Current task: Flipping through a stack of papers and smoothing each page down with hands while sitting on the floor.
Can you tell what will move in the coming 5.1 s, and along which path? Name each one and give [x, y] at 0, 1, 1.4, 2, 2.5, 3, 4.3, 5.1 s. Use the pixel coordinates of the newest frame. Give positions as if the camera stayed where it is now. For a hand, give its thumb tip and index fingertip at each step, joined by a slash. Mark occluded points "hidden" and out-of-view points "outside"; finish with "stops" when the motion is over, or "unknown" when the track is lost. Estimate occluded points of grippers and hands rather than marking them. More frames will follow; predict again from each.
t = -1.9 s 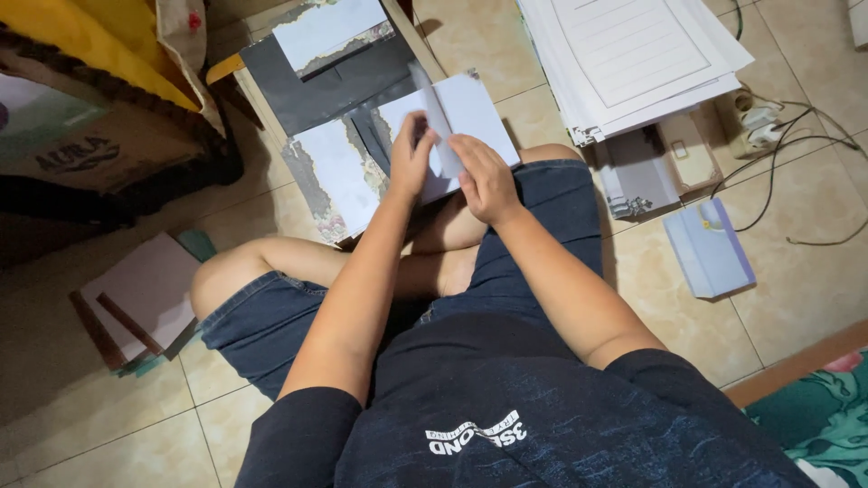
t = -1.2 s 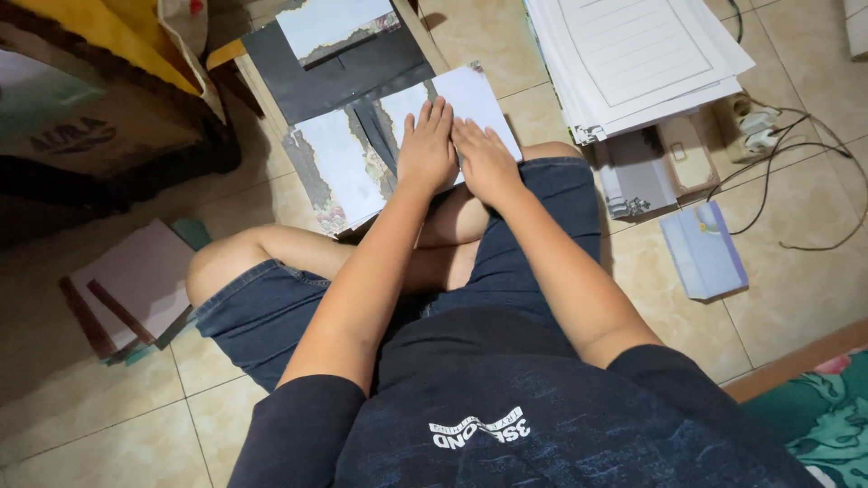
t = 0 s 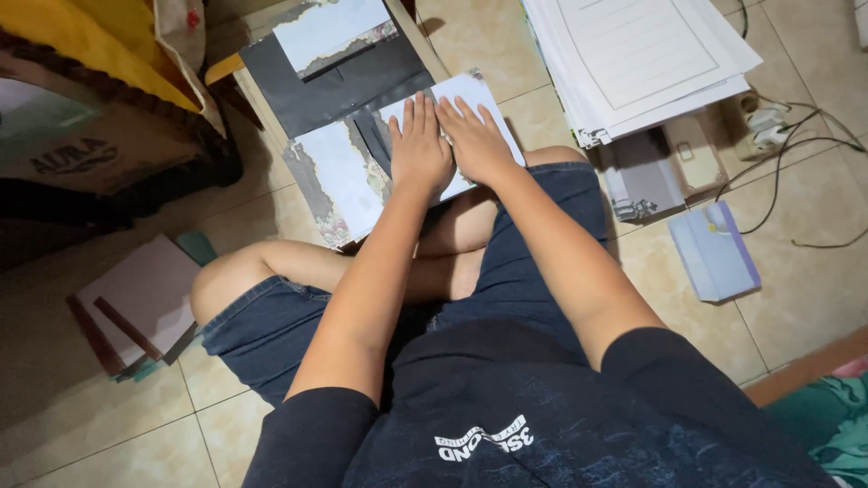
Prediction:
right hand: [452, 136]/[436, 106] [470, 167]/[456, 137] [460, 150]/[438, 125] [450, 138]/[439, 108] [447, 134]/[440, 99] [458, 139]/[445, 110] [449, 140]/[445, 110] [465, 157]/[452, 131]

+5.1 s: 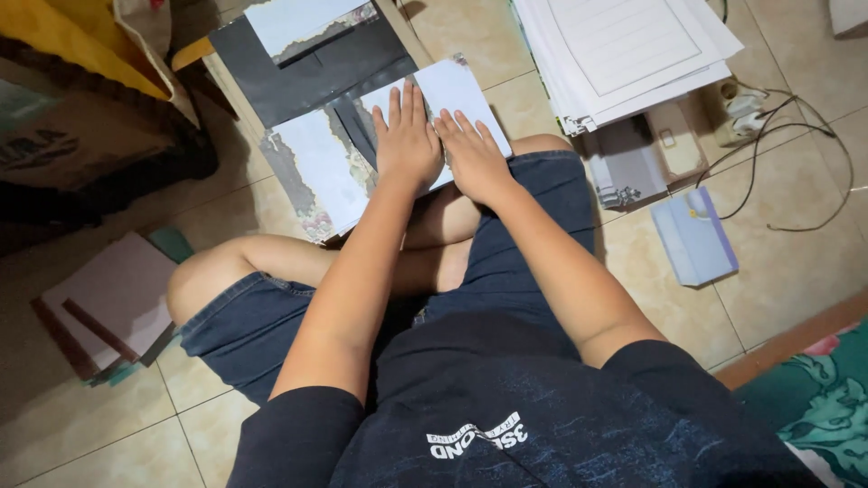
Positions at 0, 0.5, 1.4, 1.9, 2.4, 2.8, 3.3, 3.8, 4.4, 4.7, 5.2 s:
left hand: [430, 122]/[415, 88] [425, 106]/[411, 71] [426, 118]/[416, 85] [422, 118]/[405, 86] [424, 120]/[414, 85] [422, 113]/[410, 77] [420, 113]/[406, 79] [418, 113]/[406, 78] [418, 114]/[405, 78] [419, 115]/[408, 81] [431, 136]/[420, 103]
right hand: [450, 147]/[436, 120] [452, 146]/[435, 115] [442, 137]/[431, 109] [442, 135]/[419, 109] [450, 147]/[430, 118] [456, 158]/[437, 128] [456, 148]/[434, 115] [421, 115]/[414, 81] [452, 145]/[434, 114] [436, 117]/[420, 89] [441, 131]/[425, 101]

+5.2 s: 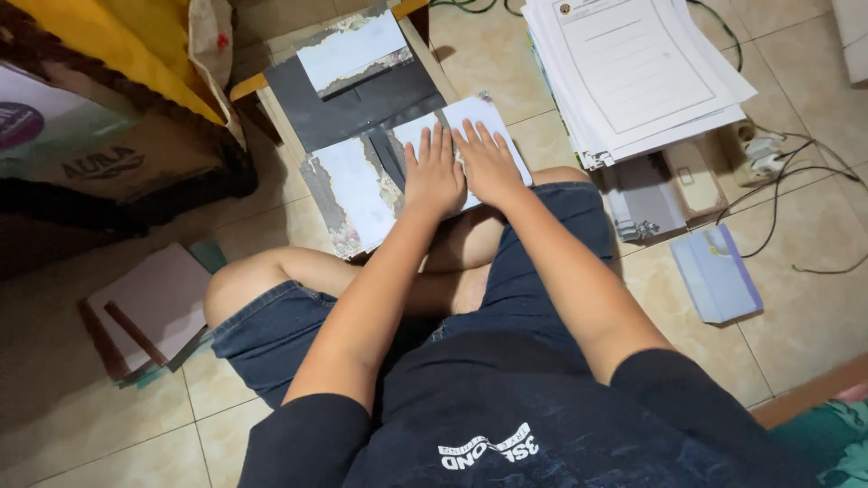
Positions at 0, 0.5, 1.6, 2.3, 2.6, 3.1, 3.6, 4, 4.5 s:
white floral-bordered paper sheet: [422, 149] [423, 149] [419, 166] [349, 201] [348, 197] [352, 179] stops
white floral-bordered paper sheet: [486, 130] [486, 130] [486, 130] [486, 130] [486, 130] [466, 138] [444, 142] [460, 152] [446, 144]
left hand: [458, 163]/[449, 133] [458, 161]/[444, 129] [440, 224]/[460, 191] [413, 231]/[406, 206] [418, 236]/[411, 206] [470, 137]/[470, 138] [460, 139]/[464, 142] [459, 153]/[467, 148] [457, 132]/[459, 142]
right hand: [468, 159]/[453, 132] [472, 165]/[458, 141] [483, 172]/[477, 155] [483, 174]/[474, 158] [488, 170]/[487, 154] [502, 145]/[522, 131] [489, 156]/[486, 138] [516, 164]/[524, 138] [473, 181]/[466, 154]

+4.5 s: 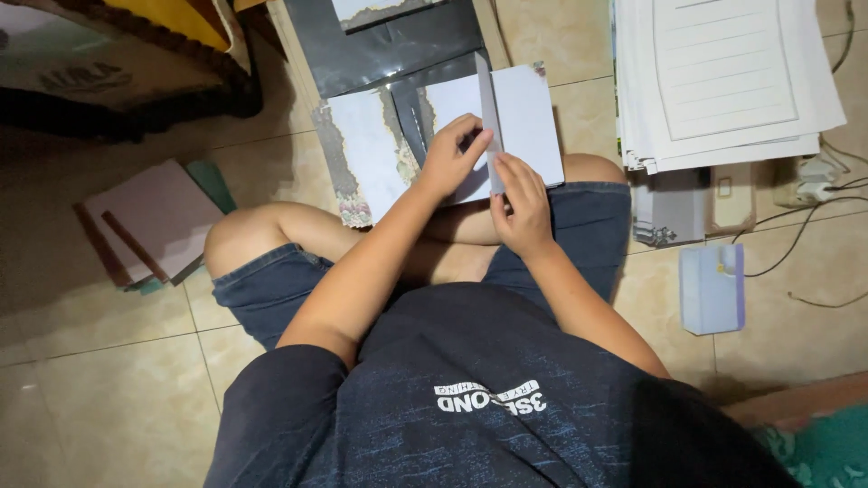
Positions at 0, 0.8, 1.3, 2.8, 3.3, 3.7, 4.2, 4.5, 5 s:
white floral-bordered paper sheet: [475, 125] [456, 131] [455, 137] [454, 139] [459, 137] [455, 134] [455, 131] [455, 137] [454, 129]
left hand: [490, 131]/[489, 136] [481, 136]/[486, 93] [485, 113]/[480, 73] [495, 117]/[491, 77] [499, 102]/[496, 62] [493, 119]/[489, 78] [495, 136]/[491, 94] [490, 101]/[483, 59] [491, 134]/[485, 93]
right hand: [494, 188]/[494, 160] [505, 184]/[492, 152] [513, 170]/[493, 132] [511, 157]/[501, 119] [510, 172]/[507, 136] [498, 135]/[498, 100] [500, 134]/[497, 86] [511, 175]/[500, 138] [498, 122]/[485, 82]

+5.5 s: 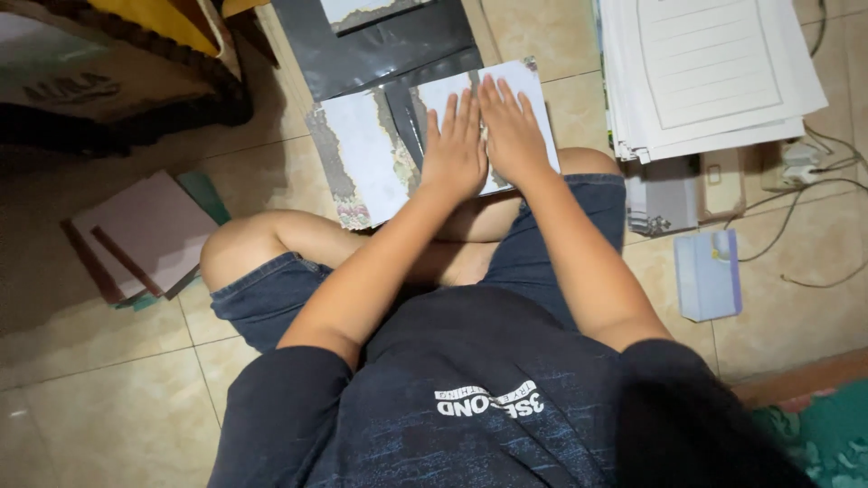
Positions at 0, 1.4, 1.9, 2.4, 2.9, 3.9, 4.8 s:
white floral-bordered paper sheet: [445, 125] [452, 125] [387, 127] [355, 147] stops
white floral-bordered paper sheet: [519, 111] [519, 111] [519, 111] [519, 111] [484, 116] [471, 120] [452, 127]
left hand: [484, 138]/[475, 99] [501, 191]/[499, 137] [449, 189]/[470, 161] [416, 209]/[417, 182] [499, 160]/[509, 128] [499, 131]/[498, 103] [492, 130]/[490, 93]
right hand: [492, 127]/[478, 84] [519, 146]/[501, 140] [513, 140]/[502, 140] [510, 143]/[503, 142] [506, 159]/[502, 128] [496, 179]/[497, 149] [504, 166]/[488, 132]

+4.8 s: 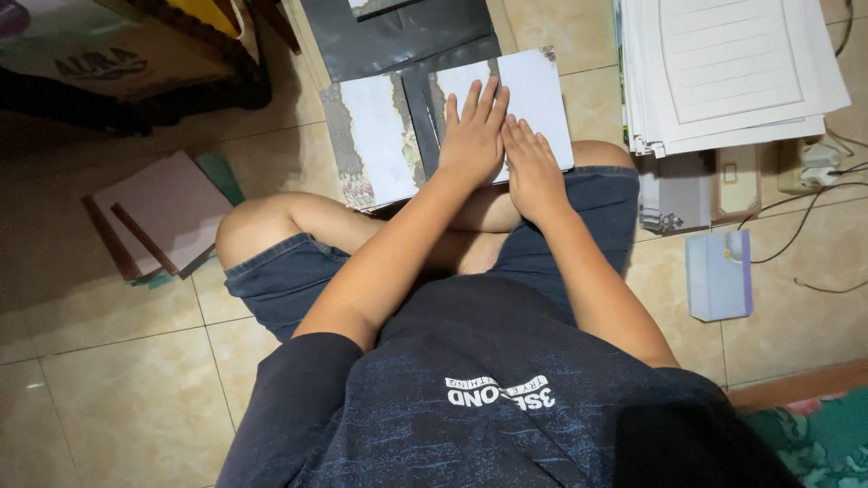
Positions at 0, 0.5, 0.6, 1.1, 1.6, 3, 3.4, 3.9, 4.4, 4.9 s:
white floral-bordered paper sheet: [467, 119] [467, 125] [470, 123] [468, 131] [470, 123] [471, 119] [464, 112] [484, 114] [490, 113] [492, 107]
left hand: [506, 123]/[505, 87] [501, 114]/[499, 75] [500, 113]/[497, 69] [498, 103]/[494, 61] [499, 117]/[499, 78] [506, 100]/[499, 57] [503, 134]/[501, 93] [506, 115]/[503, 76] [502, 104]/[496, 61] [502, 104]/[499, 62]
right hand: [516, 159]/[501, 125] [512, 135]/[505, 100] [517, 154]/[507, 113] [516, 147]/[506, 108] [507, 118]/[506, 77] [517, 141]/[511, 104] [510, 111]/[504, 71] [510, 128]/[509, 95] [515, 145]/[510, 111] [513, 142]/[510, 106]

